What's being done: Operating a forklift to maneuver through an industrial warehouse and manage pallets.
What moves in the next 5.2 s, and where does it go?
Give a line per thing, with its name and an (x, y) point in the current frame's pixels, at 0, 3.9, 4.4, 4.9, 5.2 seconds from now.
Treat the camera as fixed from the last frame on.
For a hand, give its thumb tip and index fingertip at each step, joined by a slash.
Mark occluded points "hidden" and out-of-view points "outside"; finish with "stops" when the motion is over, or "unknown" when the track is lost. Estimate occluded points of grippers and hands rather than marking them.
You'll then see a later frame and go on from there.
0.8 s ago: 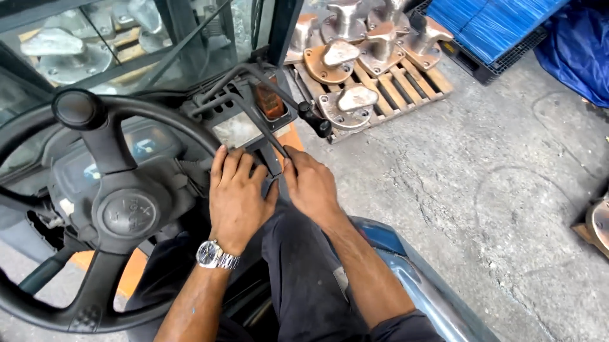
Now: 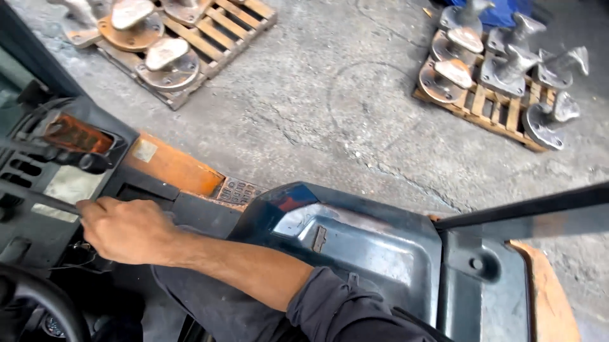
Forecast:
black steering wheel: (33, 304) outside outside (18, 273) (20, 280)
black hydraulic control lever: (43, 199) outside outside outside outside
left hand: (125, 315)/(97, 293) outside outside outside outside

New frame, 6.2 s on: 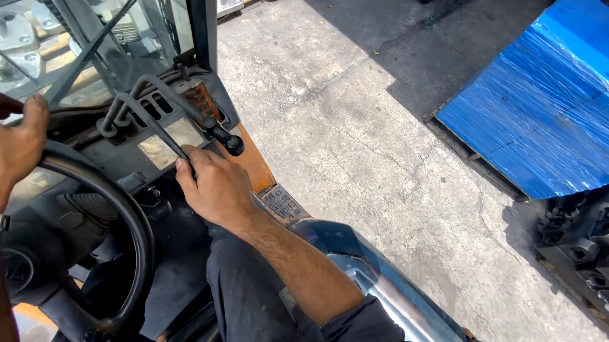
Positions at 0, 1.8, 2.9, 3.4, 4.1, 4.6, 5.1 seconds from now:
black steering wheel: (29, 261) (9, 236) hidden hidden (98, 322) (74, 294) (116, 265)
black hydraulic control lever: (160, 133) (191, 142) (197, 222) (227, 236) (276, 259) (246, 184) (256, 175)
left hand: (36, 113)/(25, 118) (31, 312)/outside unknown
right hand: (179, 158)/(184, 145) (216, 168)/(220, 156) (201, 245)/(203, 226) (249, 284)/(254, 252) (291, 274)/(292, 257) (281, 210)/(282, 199) (293, 202)/(295, 193)

